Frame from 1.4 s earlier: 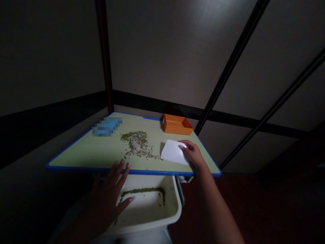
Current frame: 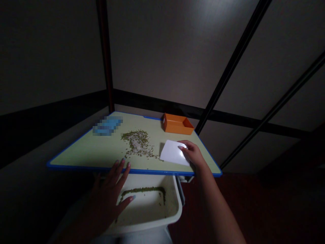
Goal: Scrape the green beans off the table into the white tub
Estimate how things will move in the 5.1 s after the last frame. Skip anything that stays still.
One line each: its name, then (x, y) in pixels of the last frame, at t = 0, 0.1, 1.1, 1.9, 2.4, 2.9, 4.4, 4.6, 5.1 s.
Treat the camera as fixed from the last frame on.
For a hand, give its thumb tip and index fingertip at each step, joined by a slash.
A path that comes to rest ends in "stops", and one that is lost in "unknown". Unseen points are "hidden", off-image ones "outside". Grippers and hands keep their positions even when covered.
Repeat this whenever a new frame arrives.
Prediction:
white plastic scraper: (174, 152) (174, 153) (174, 152) (173, 153) (172, 153) (172, 154) (161, 158) (159, 158) (157, 160)
right hand: (179, 147)/(178, 144) (180, 147)/(178, 144) (180, 147)/(179, 144) (179, 148)/(179, 144) (178, 149)/(178, 144) (177, 149)/(177, 145) (165, 153)/(163, 148) (163, 153)/(162, 148) (162, 155)/(161, 150)

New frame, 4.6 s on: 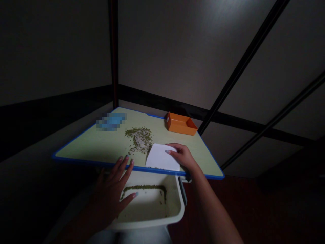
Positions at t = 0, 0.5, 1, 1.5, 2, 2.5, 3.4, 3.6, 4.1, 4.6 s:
white plastic scraper: (162, 157) (161, 158) (180, 146) (171, 169) (167, 167) (170, 167) (172, 167) (171, 167) (170, 165) (170, 163)
right hand: (167, 152)/(165, 147) (165, 154)/(165, 148) (187, 145)/(188, 147) (180, 177)/(174, 174) (175, 180)/(168, 171) (178, 181)/(170, 169) (181, 180)/(172, 169) (180, 180)/(171, 170) (179, 178)/(171, 168) (179, 175)/(170, 165)

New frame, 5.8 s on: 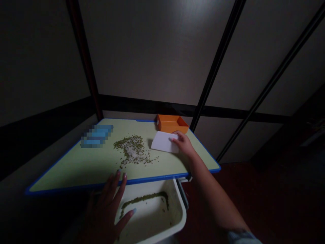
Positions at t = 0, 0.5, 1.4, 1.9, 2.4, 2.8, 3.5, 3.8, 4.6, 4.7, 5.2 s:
white plastic scraper: (165, 142) (165, 148) (172, 148) (172, 150) (171, 152) stops

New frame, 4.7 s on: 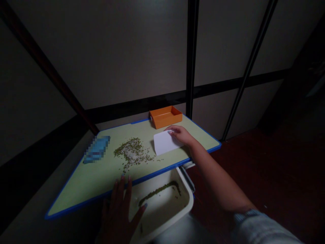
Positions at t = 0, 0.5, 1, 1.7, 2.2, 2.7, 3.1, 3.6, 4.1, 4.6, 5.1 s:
white plastic scraper: (167, 142) (166, 142) (164, 142) (166, 144) (166, 146) (167, 147) (167, 150) (167, 152) (167, 156) (165, 157) (164, 149)
right hand: (169, 133)/(165, 132) (168, 133)/(164, 132) (166, 134)/(162, 132) (168, 135)/(165, 134) (167, 137)/(166, 136) (168, 140)/(169, 137) (167, 142)/(169, 139) (166, 146)/(169, 142) (165, 148)/(166, 146) (165, 149)/(165, 147) (168, 140)/(172, 141)

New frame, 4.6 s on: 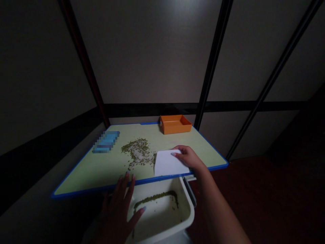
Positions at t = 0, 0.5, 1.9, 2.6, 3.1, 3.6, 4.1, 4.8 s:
white plastic scraper: (171, 163) (171, 155) (174, 159) (174, 160) (179, 152) (175, 156) stops
left hand: (138, 204)/(134, 180) (136, 204)/(133, 180) (135, 211)/(134, 181) (136, 213)/(135, 181) (136, 210)/(136, 182) (138, 205)/(135, 179) stops
right hand: (172, 155)/(172, 153) (177, 147)/(180, 149) (179, 150)/(184, 156) (179, 151)/(184, 155) (187, 145)/(189, 147) (182, 147)/(181, 146) (181, 148)/(179, 146) (183, 147)/(181, 146)

